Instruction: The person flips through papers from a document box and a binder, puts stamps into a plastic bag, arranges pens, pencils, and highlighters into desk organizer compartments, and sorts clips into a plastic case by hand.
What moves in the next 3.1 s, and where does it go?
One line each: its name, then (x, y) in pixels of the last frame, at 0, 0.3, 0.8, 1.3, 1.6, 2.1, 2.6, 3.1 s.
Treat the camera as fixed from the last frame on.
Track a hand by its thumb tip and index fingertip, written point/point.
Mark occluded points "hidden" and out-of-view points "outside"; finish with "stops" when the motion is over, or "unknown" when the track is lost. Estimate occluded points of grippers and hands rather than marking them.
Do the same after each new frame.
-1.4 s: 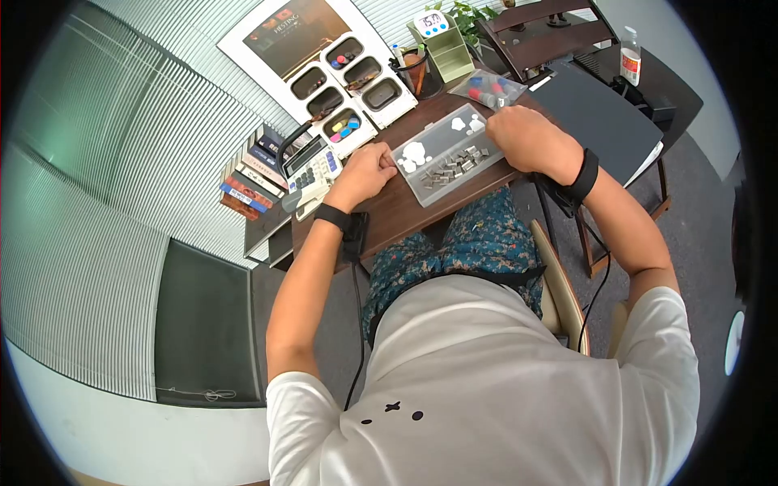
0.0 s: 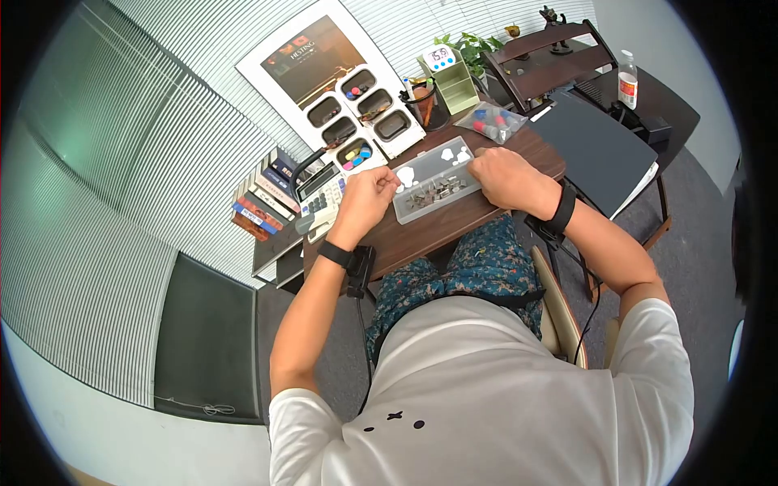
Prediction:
translucent plastic case: (436, 180) (435, 180) (429, 178) (427, 178) (426, 179) (416, 191) (384, 213) (386, 213)
bunch of silver binder clips: (435, 192) (435, 192) (439, 191) (426, 198) (419, 202) (406, 209) (385, 228) (383, 229)
left hand: (392, 184)/(395, 183) (390, 180)/(393, 178) (440, 215)/(439, 191) (447, 216)/(447, 190) (449, 212)/(445, 188) (395, 234)/(391, 201) (378, 253)/(369, 224) (378, 253)/(370, 223)
right hand: (487, 177)/(484, 174) (488, 176)/(485, 173) (483, 179)/(480, 178) (481, 183)/(480, 181) (480, 183)/(479, 180) (473, 186)/(470, 184) (408, 221)/(396, 215) (419, 220)/(416, 210)

